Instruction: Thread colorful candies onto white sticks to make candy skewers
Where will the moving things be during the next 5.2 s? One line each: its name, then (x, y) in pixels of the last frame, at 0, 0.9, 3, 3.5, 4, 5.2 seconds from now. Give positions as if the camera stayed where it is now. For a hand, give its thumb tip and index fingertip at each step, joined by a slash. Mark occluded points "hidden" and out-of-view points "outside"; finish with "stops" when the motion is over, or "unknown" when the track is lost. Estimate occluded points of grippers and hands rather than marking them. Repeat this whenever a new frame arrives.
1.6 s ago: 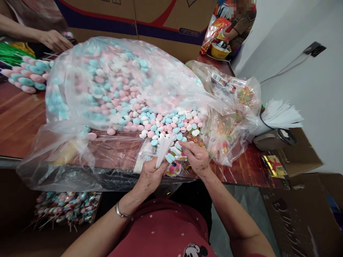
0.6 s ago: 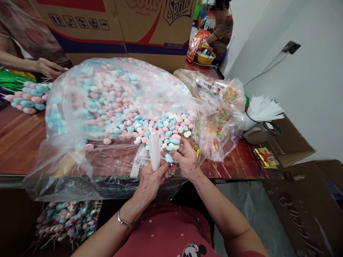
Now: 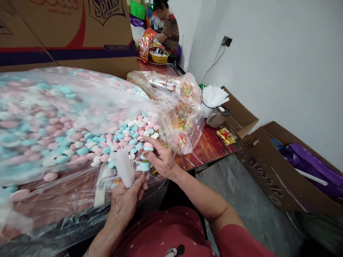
bundle of white sticks: (125, 168) (108, 165) (113, 172) (116, 172) (116, 171) (120, 168)
candy skewer: (146, 158) (208, 133) stops
clear bag of ring candies: (176, 109) (176, 108) hidden hidden (176, 103) (173, 102)
left hand: (146, 175)/(145, 176) (131, 169)/(132, 170) (132, 171)/(136, 173) (135, 172)/(138, 174) (135, 171)/(137, 174) (134, 173)/(139, 172)
right hand: (143, 153)/(141, 138) (187, 136)/(189, 142) unknown

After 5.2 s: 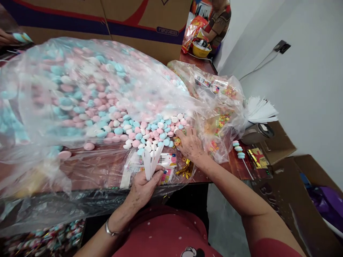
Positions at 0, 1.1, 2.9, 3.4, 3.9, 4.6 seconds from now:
bundle of white sticks: (150, 161) (149, 164) (145, 165) (146, 165) (145, 165) (140, 160)
clear bag of ring candies: (217, 109) (213, 110) (210, 111) (209, 110) (208, 108) (213, 109)
left hand: (163, 173)/(165, 171) (164, 173)/(163, 171) (166, 175)/(160, 171) (167, 177)/(160, 171) (166, 175)/(159, 171) (156, 165)/(158, 165)
right hand: (178, 142)/(176, 134) (243, 127)/(237, 120) (209, 135)/(206, 131) unknown

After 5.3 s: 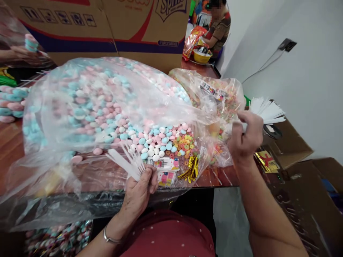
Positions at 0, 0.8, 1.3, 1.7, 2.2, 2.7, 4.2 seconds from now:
bundle of white sticks: (131, 163) (159, 174) (132, 164) (127, 163) (123, 163) (120, 163) (146, 163)
candy skewer: hidden (168, 168) (149, 167) (144, 164) (141, 164) (140, 164) (159, 162)
left hand: (153, 167)/(155, 170) (167, 185)/(161, 205) (149, 173)/(153, 170) (144, 170)/(147, 171) (141, 169)/(145, 170) (140, 169)/(144, 170) (150, 174)/(153, 180)
right hand: (234, 127)/(231, 115) (167, 179)/(164, 180) (172, 150)/(167, 147) (167, 149)/(165, 150) (159, 158)/(158, 161) (155, 155)/(153, 156) (169, 147)/(172, 143)

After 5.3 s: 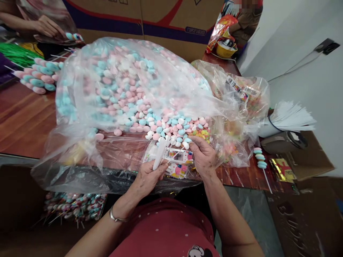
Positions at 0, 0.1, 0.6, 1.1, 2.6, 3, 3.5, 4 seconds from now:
right hand: (190, 143)/(189, 138) (191, 143)/(190, 138) (188, 148)/(183, 141) (175, 161)/(168, 153) (215, 144)/(209, 141) (213, 145)/(209, 144) (207, 146)/(205, 148) (209, 144)/(208, 144)

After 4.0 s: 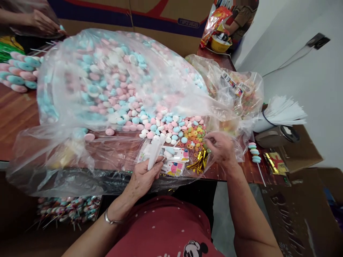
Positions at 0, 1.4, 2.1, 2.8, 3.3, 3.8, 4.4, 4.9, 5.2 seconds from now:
bundle of white sticks: (155, 152) (150, 153) (147, 151) (157, 152) (156, 152) (156, 153) (156, 152) (159, 152) (160, 151)
candy skewer: (169, 153) (165, 151) (163, 148) (169, 151) (168, 151) (168, 153) (170, 149) (172, 150) (172, 150)
right hand: (204, 140)/(203, 141) (176, 136)/(174, 137) (173, 142)/(170, 143) (181, 137)/(184, 133) (178, 142)/(174, 136) (172, 151)/(166, 144) (193, 132)/(194, 131) (189, 137)/(187, 136) (182, 142)/(178, 139)

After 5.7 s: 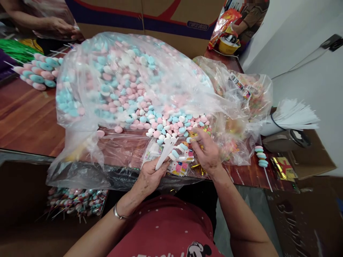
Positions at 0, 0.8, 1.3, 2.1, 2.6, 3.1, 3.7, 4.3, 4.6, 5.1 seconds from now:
bundle of white sticks: (166, 153) (167, 151) (166, 155) (158, 149) (148, 148) (148, 149) (148, 148) (149, 149) (151, 148) (157, 148)
candy skewer: (179, 151) (180, 150) (180, 155) (172, 148) (165, 145) (166, 145) (165, 144) (166, 145) (168, 145) (171, 147)
left hand: (168, 163)/(172, 160) (169, 162)/(173, 162) (168, 165)/(173, 164) (167, 160)/(169, 162) (162, 157)/(163, 161) (162, 157)/(164, 158) (162, 157)/(164, 157) (162, 157)/(165, 158) (164, 158)/(165, 163) (166, 159)/(165, 167)
right hand: (193, 141)/(189, 130) (192, 144)/(183, 137) (188, 151)/(187, 143) (191, 127)/(191, 129) (195, 128)/(189, 122) (174, 130)/(173, 130) (193, 130)/(188, 127) (188, 136)/(185, 137) (187, 138)/(185, 140) (187, 137)/(187, 135)

